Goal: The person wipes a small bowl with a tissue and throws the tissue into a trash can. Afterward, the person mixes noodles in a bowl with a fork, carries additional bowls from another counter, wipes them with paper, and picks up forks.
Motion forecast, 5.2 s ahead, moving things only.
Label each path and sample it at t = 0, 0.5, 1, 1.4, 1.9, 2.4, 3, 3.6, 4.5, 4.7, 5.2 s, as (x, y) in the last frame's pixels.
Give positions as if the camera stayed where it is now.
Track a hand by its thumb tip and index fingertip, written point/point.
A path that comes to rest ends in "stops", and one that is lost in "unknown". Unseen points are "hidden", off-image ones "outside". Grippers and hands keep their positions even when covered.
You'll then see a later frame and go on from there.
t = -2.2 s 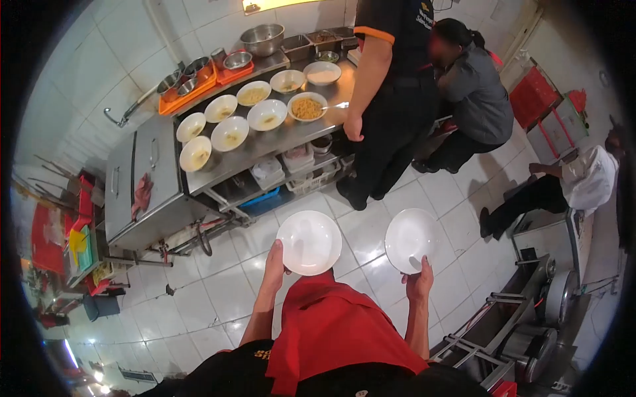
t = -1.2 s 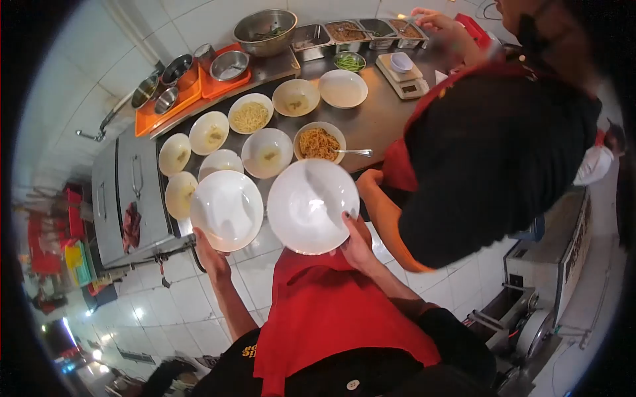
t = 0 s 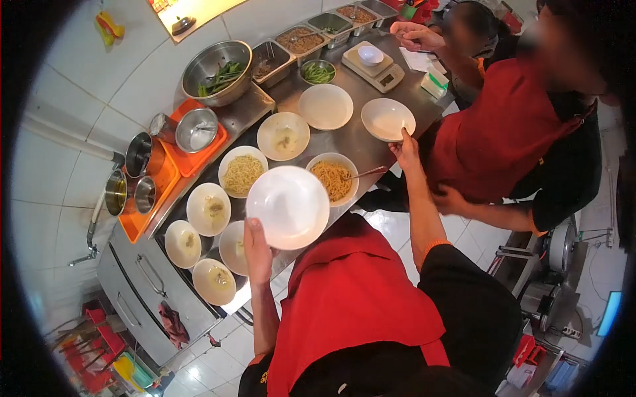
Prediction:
white ceramic bowl: (287, 207) (377, 133) (379, 139) (377, 136) (380, 134) (386, 125) (381, 131) (366, 141) (370, 137) stops
white ceramic bowl: (388, 120) (393, 108) (399, 105) stops
white paper tissue: hidden hidden (436, 73) (448, 63) (442, 76) (452, 70) (392, 125) (379, 145) (385, 127) stops
left hand: (250, 219)/(264, 216) (359, 121)/(353, 124) (364, 127)/(356, 130) (360, 122)/(353, 127) (360, 124)/(350, 128) (370, 118)/(361, 123) (404, 147)/(406, 152) (380, 165)/(380, 168) (380, 156)/(379, 162) stops
right hand: (403, 126)/(395, 130) (411, 113)/(408, 118) (439, 75)/(442, 73) (452, 65)/(448, 62) (442, 77)/(443, 72) (461, 62)/(457, 60) (407, 119)/(396, 114) (387, 151)/(382, 146) (390, 119)/(382, 112) (392, 125)/(385, 121) (391, 121)/(381, 120)

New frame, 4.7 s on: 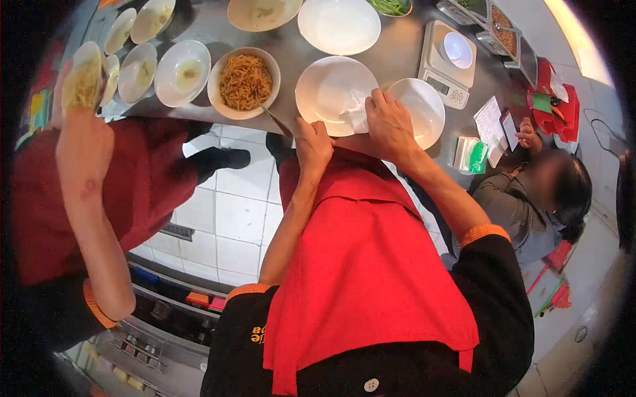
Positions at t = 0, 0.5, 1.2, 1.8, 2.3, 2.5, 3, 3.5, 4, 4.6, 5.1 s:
white paper tissue: (356, 114) (358, 112) (361, 84) (360, 83) (389, 74) (368, 85) (364, 80) (385, 74) (368, 83) (365, 82) (382, 73)
left hand: (320, 121)/(315, 125) (321, 123)/(318, 126) (323, 127)/(315, 127) (325, 128)/(319, 132) (323, 127)/(314, 128) (323, 127)/(316, 129) (324, 127)/(315, 127) (323, 126)/(315, 126) (325, 126)/(319, 130) (326, 127)/(319, 130) (328, 128)/(331, 131)
right hand: (371, 115)/(372, 103) (376, 110)/(370, 98) (368, 91)/(371, 75) (371, 83)/(367, 71) (391, 76)/(394, 59) (365, 90)/(369, 72) (362, 87)/(372, 76) (379, 74)/(378, 67) (364, 87)/(376, 78) (362, 86)/(375, 80) (388, 67)/(383, 56)

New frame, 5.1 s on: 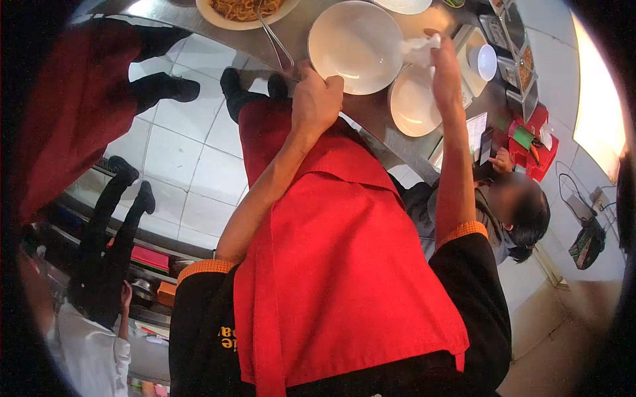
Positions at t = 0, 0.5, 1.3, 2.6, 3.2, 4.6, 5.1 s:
white paper tissue: (419, 48) (366, 74) (424, 75) (423, 98) (318, 196) hidden hidden
left hand: (333, 77)/(331, 83) (338, 76)/(334, 87) (341, 83)/(329, 89) (399, 106)/(388, 111) (305, 192)/(314, 187) (296, 227)/(294, 227) (309, 235)/(308, 231)
right hand: (431, 45)/(428, 32) (376, 75)/(373, 70) (431, 81)/(433, 71) (424, 112)/(425, 103) (306, 207)/(313, 196) (328, 261)/(326, 261) (321, 277)/(322, 278)

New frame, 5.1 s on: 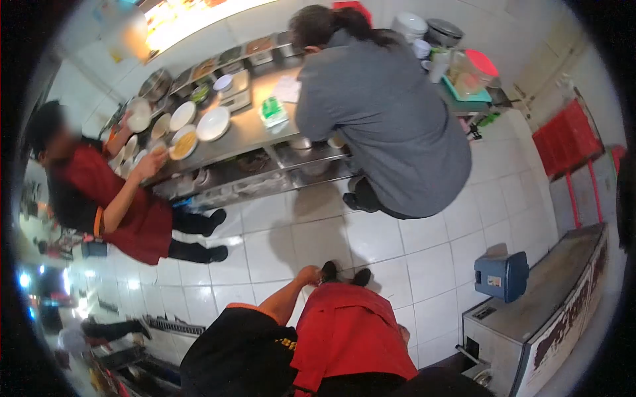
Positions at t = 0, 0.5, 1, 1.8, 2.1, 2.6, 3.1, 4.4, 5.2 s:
metal forks: hidden hidden hidden (363, 19) (363, 19) (345, 31) (337, 39) (472, 64) (472, 101)
left hand: (319, 279)/(318, 278) (363, 285)/(363, 283) (423, 273)/(419, 271) (462, 240)/(467, 241) (488, 229)/(491, 229) (496, 188)/(499, 189) (489, 179)/(492, 180) (475, 55)/(483, 62) (490, 96)/(496, 98)
right hand: (395, 329)/(397, 330) (439, 322)/(441, 323) (512, 231)/(511, 231) (462, 18)/(460, 18) (373, 6)/(371, 6) (351, 24)/(346, 25) (342, 31)/(337, 32) (472, 50)/(466, 50) (342, 41)/(339, 45)

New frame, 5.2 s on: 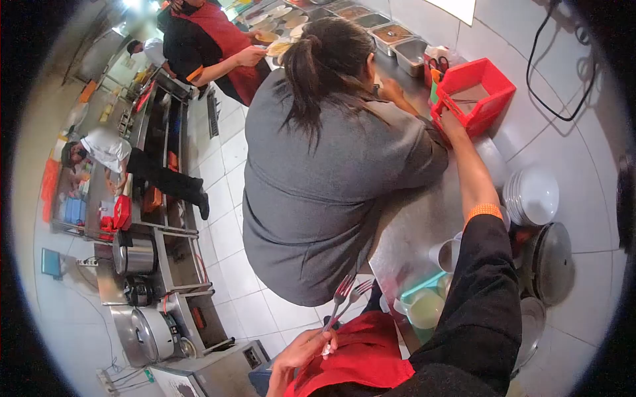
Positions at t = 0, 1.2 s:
metal forks: (342, 304) (328, 301)
right hand: (442, 102)/(441, 105) (443, 121)/(445, 118)

